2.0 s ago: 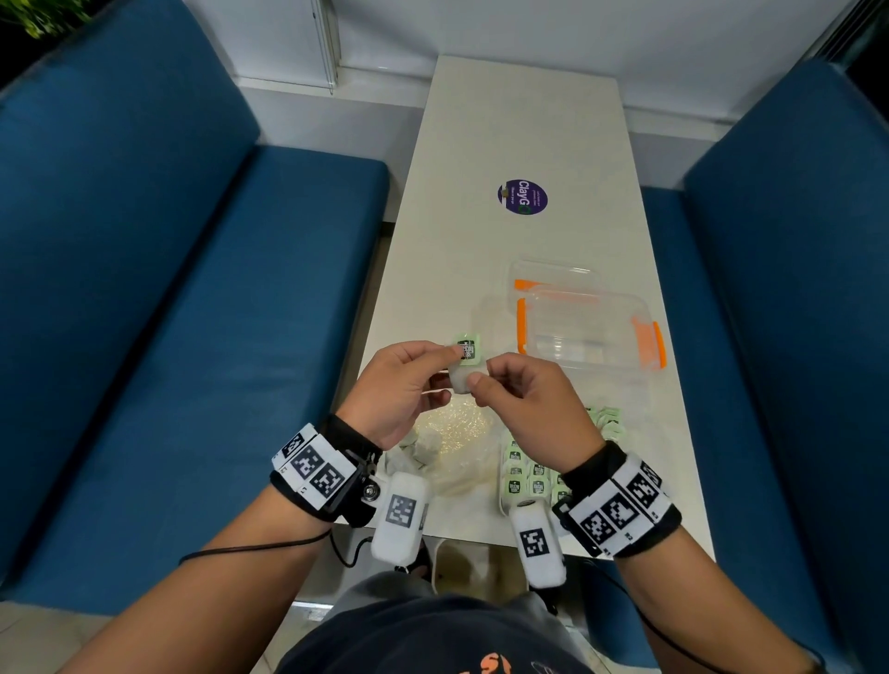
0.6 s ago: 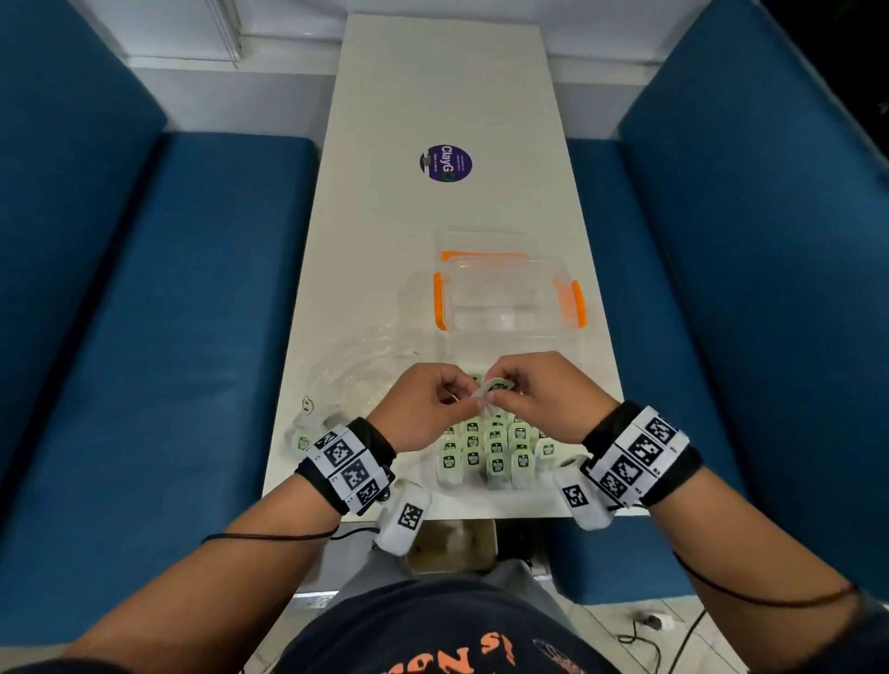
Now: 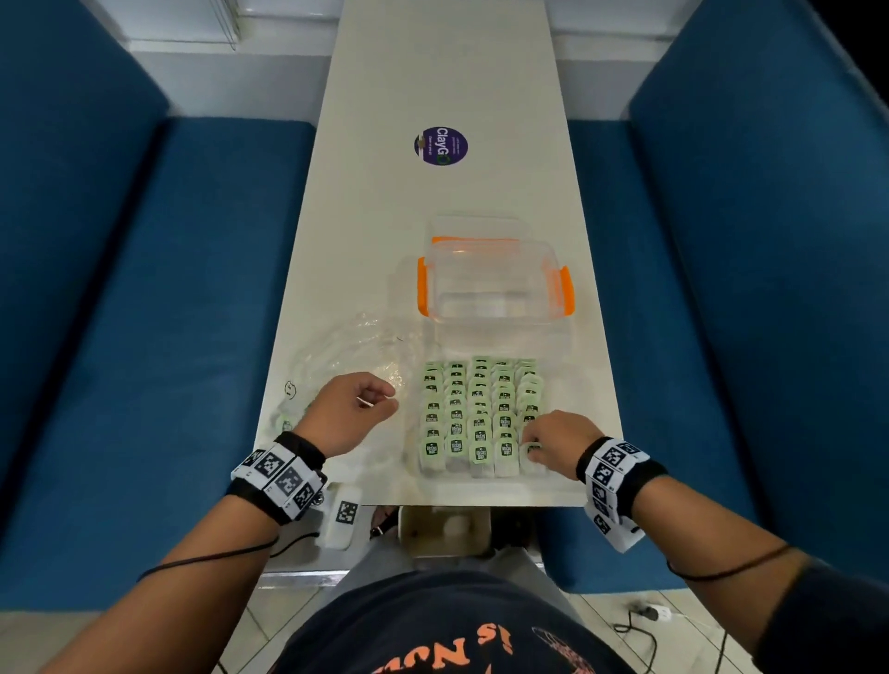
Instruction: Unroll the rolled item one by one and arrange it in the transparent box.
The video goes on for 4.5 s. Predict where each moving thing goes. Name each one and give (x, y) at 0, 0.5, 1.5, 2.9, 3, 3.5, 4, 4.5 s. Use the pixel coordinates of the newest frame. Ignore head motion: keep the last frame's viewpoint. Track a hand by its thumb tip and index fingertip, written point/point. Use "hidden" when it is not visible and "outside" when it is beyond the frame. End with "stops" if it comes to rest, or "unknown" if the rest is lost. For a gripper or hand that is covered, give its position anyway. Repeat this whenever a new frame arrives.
clear plastic bag: (347, 364) (343, 390) (334, 419) (344, 384) stops
tea bag with green tag: hidden hidden hidden (293, 394) (302, 385) (254, 378) (267, 370) (279, 371)
tea bag with green tag: hidden hidden hidden (272, 385) (263, 387) (227, 379) hidden hidden
left hand: (395, 401)/(393, 397) (291, 395)/(277, 403) (314, 388)/(313, 356) (294, 373)/(304, 388) (293, 376)/(297, 387) (265, 376)/(265, 370) (280, 380)/(290, 365) (290, 381)/(302, 366)
right hand: (532, 450)/(529, 447) (389, 387)/(393, 376) (301, 370)/(313, 380) (300, 396)/(305, 400) (318, 393)/(318, 394) (360, 385)/(358, 374) (347, 392)/(339, 383) (305, 355)/(311, 359)

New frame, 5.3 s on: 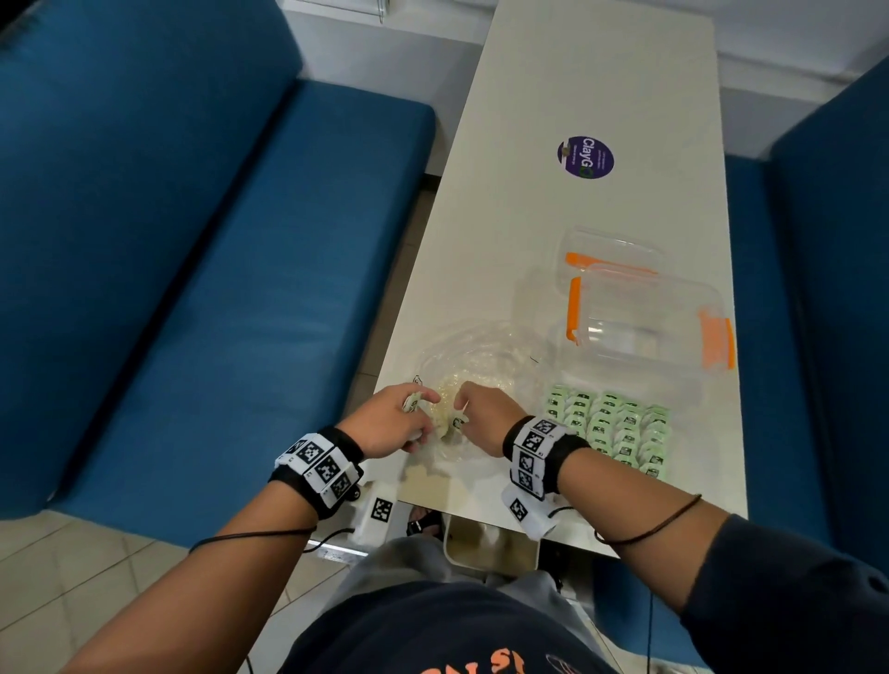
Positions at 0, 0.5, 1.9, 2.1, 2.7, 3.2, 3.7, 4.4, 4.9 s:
tea bag with green tag: (454, 421) (533, 384) (639, 468) (643, 467) (650, 448) (668, 435) (720, 423) (737, 411) (747, 420)
tea bag with green tag: (413, 402) (499, 387) (625, 455) (629, 456) (634, 442) (642, 428) (676, 415) (690, 417) (703, 418)
left hand: (416, 422)/(438, 405) (537, 403)/(520, 405) (642, 483)/(648, 461) (650, 485)/(648, 469) (656, 467)/(655, 466) (671, 448)/(659, 438) (710, 414)/(702, 419) (720, 415)/(722, 420) (732, 414)/(741, 424)
right hand: (466, 424)/(459, 411) (544, 377)/(541, 368) (687, 487)/(687, 473) (684, 487)/(680, 471) (711, 425)/(692, 419) (702, 408)/(698, 407) (729, 420)/(731, 435) (739, 425)/(734, 434) (741, 435)/(740, 444)

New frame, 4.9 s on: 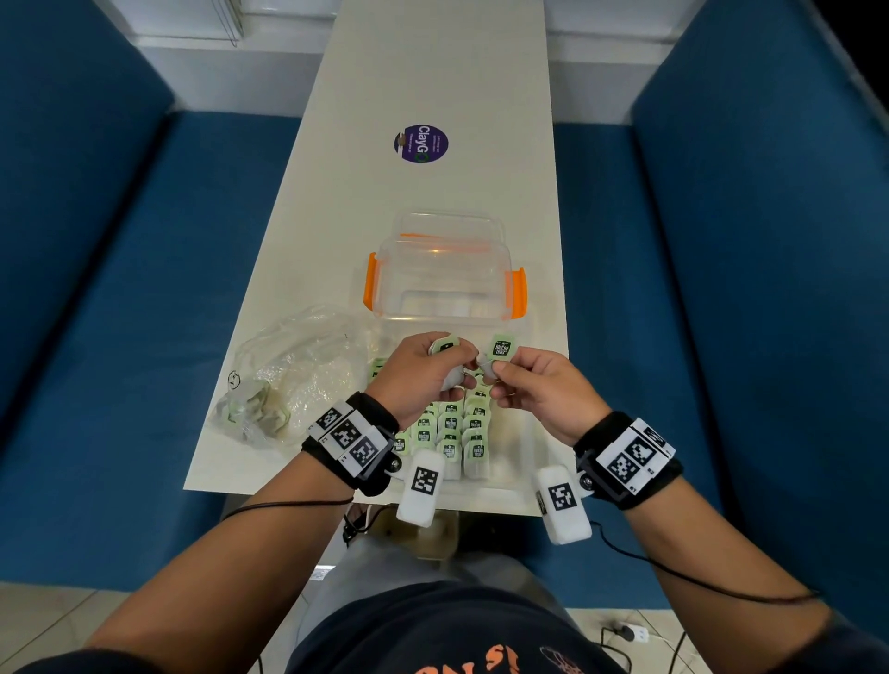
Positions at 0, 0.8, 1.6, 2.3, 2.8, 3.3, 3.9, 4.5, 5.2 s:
tea bag with green tag: (497, 353) (499, 341) (504, 351) (510, 377) (509, 375) hidden hidden hidden hidden
tea bag with green tag: (447, 357) (457, 367) (461, 361) (451, 375) (461, 373) (476, 369) (472, 345) (470, 338) (478, 326)
tea bag with green tag: hidden hidden hidden (433, 372) (434, 370) (443, 363) (437, 342) stops
left hand: (473, 349)/(479, 356) (483, 358)/(488, 363) (494, 369)/(490, 365) (452, 387)/(464, 375) (458, 380)/(457, 382) (468, 381)/(477, 369) (471, 347)/(472, 346) (469, 341)/(474, 338) (476, 347)/(477, 337)
right hand: (496, 368)/(492, 376) (497, 351)/(501, 365) (509, 340)/(506, 337) (514, 383)/(514, 389) (529, 371)/(525, 379) (486, 356)/(483, 364) (507, 367)/(501, 348) (499, 358)/(498, 361) (495, 360)/(493, 359)

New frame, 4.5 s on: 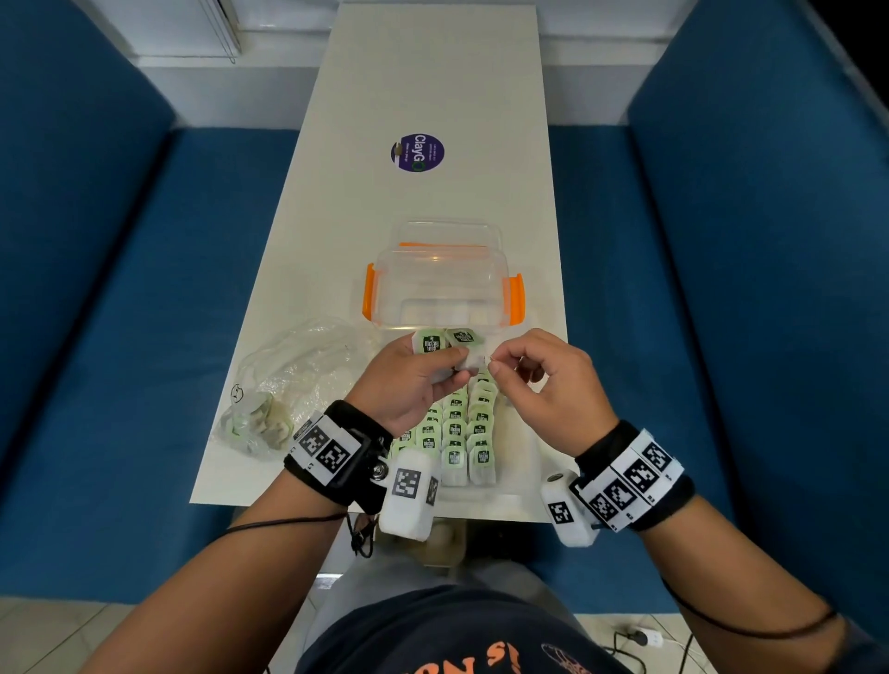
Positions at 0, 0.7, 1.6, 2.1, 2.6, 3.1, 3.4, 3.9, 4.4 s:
tea bag with green tag: (467, 347) (474, 336) (487, 340) (495, 367) (507, 387) (510, 413) (507, 395) stops
tea bag with green tag: (431, 345) (434, 346) (439, 354) (457, 369) (458, 381) (447, 396) (454, 394) (454, 377) (462, 370)
left hand: (467, 350)/(471, 347) (473, 356)/(474, 347) (484, 364)/(479, 345) (497, 389)/(501, 362) (490, 393)/(489, 386) (457, 401)/(470, 391) (460, 400)/(468, 399) (458, 384)/(473, 376) (463, 378)/(480, 372)
right hand: (497, 367)/(495, 370) (492, 369)/(491, 368) (512, 356)/(515, 369) (498, 349)/(496, 351) (515, 371)/(517, 377) (524, 408)/(525, 419) (519, 385)/(515, 393) (491, 396)/(477, 386) (488, 387)/(482, 383)

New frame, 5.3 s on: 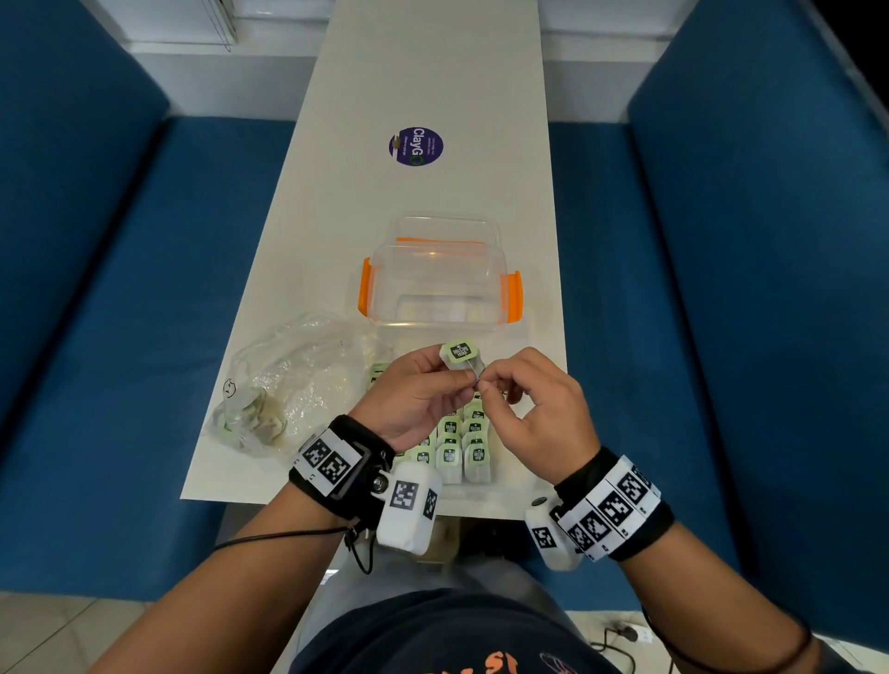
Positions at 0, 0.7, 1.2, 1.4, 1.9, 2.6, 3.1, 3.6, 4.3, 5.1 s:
clear plastic bag: (290, 384) (290, 384) (290, 384) (290, 384) (290, 384) (277, 389) (271, 370) (273, 373) (279, 378) (262, 384)
tea bag with green tag: (463, 359) (483, 375) (484, 387) (498, 383) (502, 401) stops
bunch of green-tagged tea bags: (249, 416) (249, 416) (249, 416) (249, 416) (249, 416) hidden hidden (231, 410) (224, 403) (195, 374)
left hand: (472, 376)/(478, 360) (485, 406)/(482, 361) (492, 403)/(478, 403) (481, 404)/(474, 386) (405, 415)/(402, 402) (228, 408)/(209, 414) (228, 412)/(215, 412) (215, 428)/(206, 420) (224, 423)/(212, 417) (205, 353)/(228, 355)
right hand: (488, 385)/(485, 385) (490, 364)/(483, 353) (492, 372)/(492, 374) (507, 377)/(508, 381) (515, 401)/(511, 412) (300, 398)/(300, 380) (246, 422)/(249, 409) (251, 378)/(267, 387) (255, 387)/(262, 381) (229, 365)/(250, 372)

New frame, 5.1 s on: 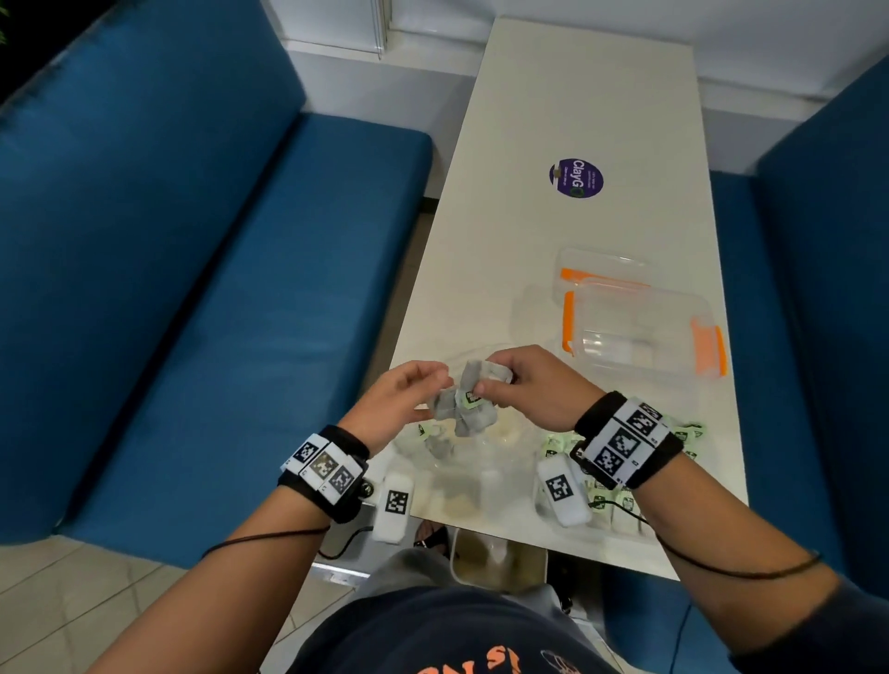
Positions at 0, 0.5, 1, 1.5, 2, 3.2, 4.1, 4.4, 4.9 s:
bunch of green-tagged tea bags: (469, 396) (499, 407) (595, 400) (677, 410) (743, 419) (785, 427) (794, 434) (796, 437) (811, 448)
left hand: (450, 370)/(448, 372) (502, 409)/(519, 393) (598, 415)/(593, 393) (665, 395)/(651, 404) (711, 407)/(705, 395) (740, 407)/(746, 408) (757, 432)/(752, 425) (771, 425)/(744, 417) (770, 415)/(765, 429)
right hand: (474, 387)/(487, 396) (518, 383)/(516, 363) (607, 396)/(586, 392) (694, 403)/(695, 423) (751, 415)/(739, 431) (774, 419)/(769, 436) (787, 425)/(796, 430) (796, 434)/(803, 442) (795, 440)/(790, 435)

